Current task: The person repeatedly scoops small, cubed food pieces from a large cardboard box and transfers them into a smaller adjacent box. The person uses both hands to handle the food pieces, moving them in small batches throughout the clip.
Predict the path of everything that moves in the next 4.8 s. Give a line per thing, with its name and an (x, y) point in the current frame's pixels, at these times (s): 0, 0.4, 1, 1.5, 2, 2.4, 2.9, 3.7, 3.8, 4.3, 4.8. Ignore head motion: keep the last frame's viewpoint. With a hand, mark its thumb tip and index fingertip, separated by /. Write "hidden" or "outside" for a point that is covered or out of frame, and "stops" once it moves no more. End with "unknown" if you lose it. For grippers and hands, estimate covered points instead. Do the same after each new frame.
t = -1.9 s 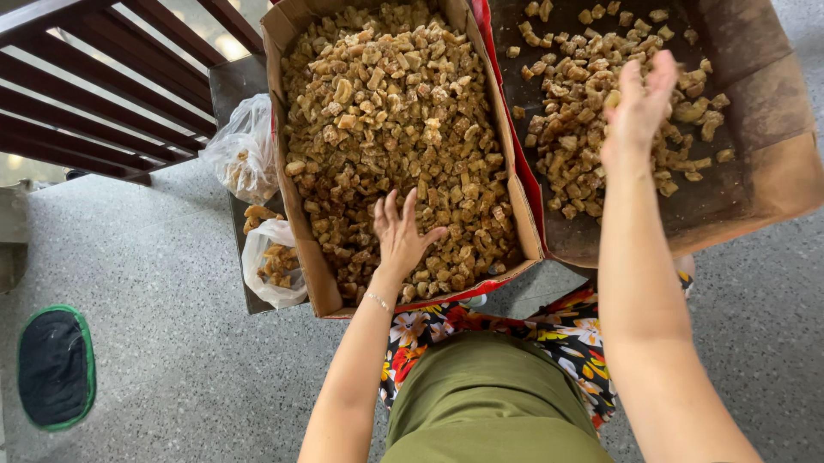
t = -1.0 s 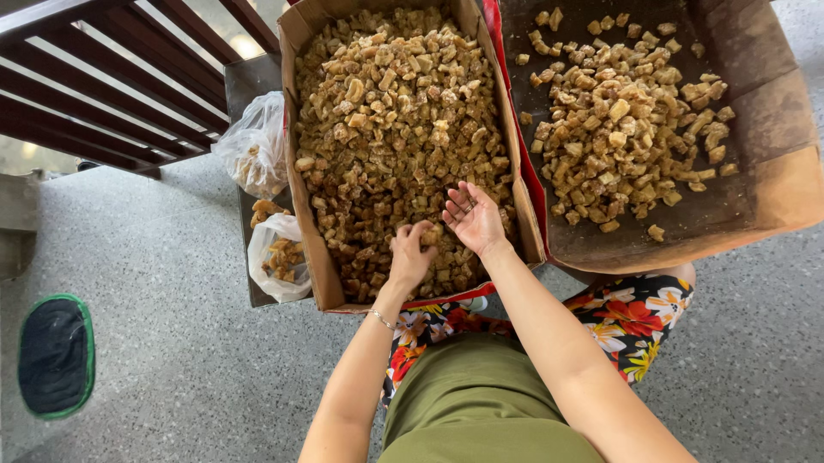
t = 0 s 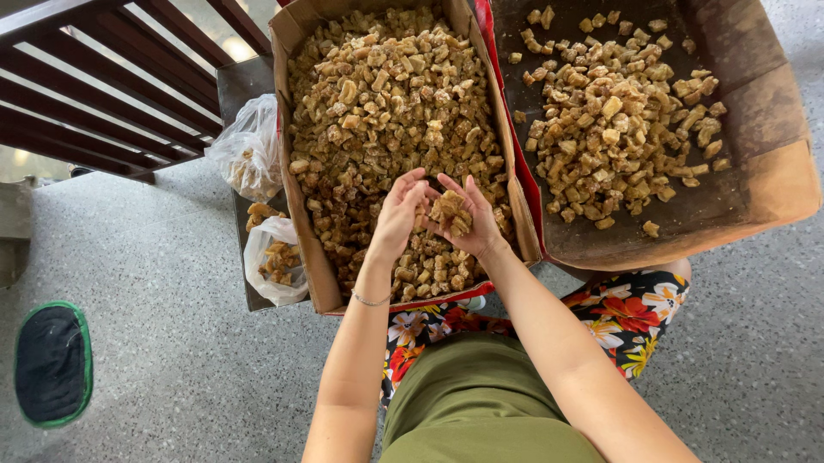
handful of tan food cubes: (449, 212) (448, 214) (455, 211) (453, 200) (450, 194) (458, 204) (464, 199) hidden hidden hidden hidden
left hand: (423, 185)/(424, 169) (403, 183)/(409, 165) (437, 189)/(442, 173) (432, 210)/(439, 201) (455, 220)/(462, 208) (460, 211)/(461, 180) (411, 216)/(392, 185) (418, 230)/(408, 220) (420, 214)/(417, 201) (401, 199)/(394, 188) (407, 218)/(402, 223)
right hand: (472, 178)/(439, 175) (462, 184)/(440, 181) (478, 178)/(446, 173) (473, 184)/(448, 169) (472, 187)/(447, 181) (468, 184)/(442, 177) (474, 171)/(461, 169) (523, 134)/(527, 126) (456, 182)/(448, 168) (447, 215)/(448, 205) (446, 215)/(447, 208)

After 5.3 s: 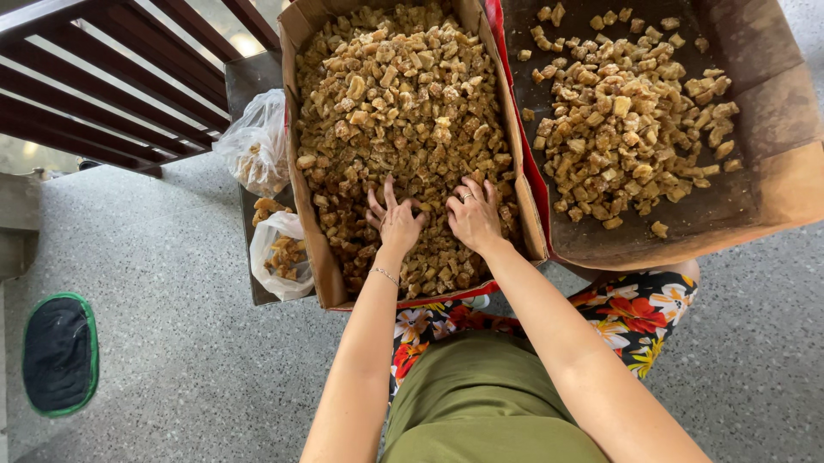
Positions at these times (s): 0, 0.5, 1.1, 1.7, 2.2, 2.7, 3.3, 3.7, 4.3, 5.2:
left hand: (426, 216)/(416, 210) (379, 217)/(384, 210) (286, 267)/(269, 255) (309, 281)/(309, 278) (283, 275)/(267, 278) (270, 268)/(258, 269) (372, 211)/(324, 185) (392, 224)/(343, 198) (389, 226)/(367, 205) (373, 189)/(371, 186)
right hand: (451, 213)/(452, 208) (448, 210)/(449, 207) (452, 212)/(452, 207) (452, 213)/(452, 209) (453, 214)/(451, 210) (454, 214)/(452, 211) (453, 214)/(450, 209) (450, 213)/(448, 208) (450, 204)/(448, 201) (473, 174)/(447, 180)

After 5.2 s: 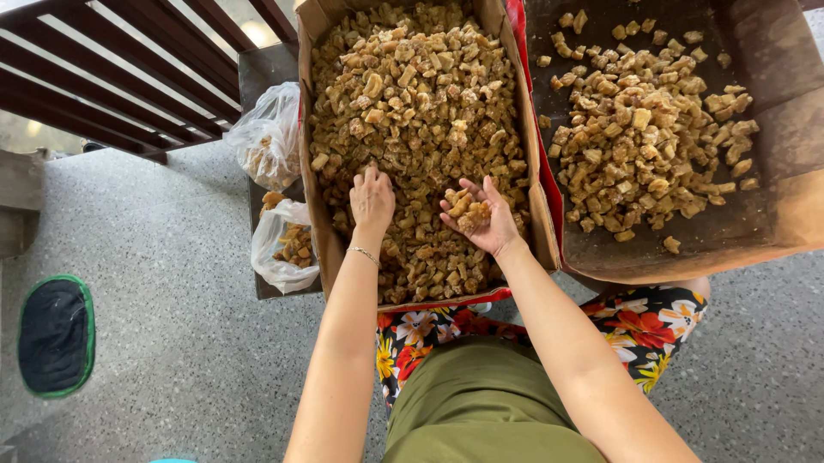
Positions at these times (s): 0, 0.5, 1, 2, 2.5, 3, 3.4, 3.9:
left hand: (386, 186)/(384, 183) (387, 188)/(383, 188) (324, 205)/(319, 201) (470, 218)/(460, 195) (472, 222)/(465, 202) (446, 194)/(446, 204) (448, 196)/(456, 198) (448, 203)/(448, 181)
right hand: (489, 176)/(462, 181) (483, 179)/(464, 183) (481, 179)/(463, 183) (510, 174)/(466, 171) (502, 176)/(460, 175) (459, 195)/(452, 204) (475, 186)/(465, 198) (489, 183)/(470, 185)

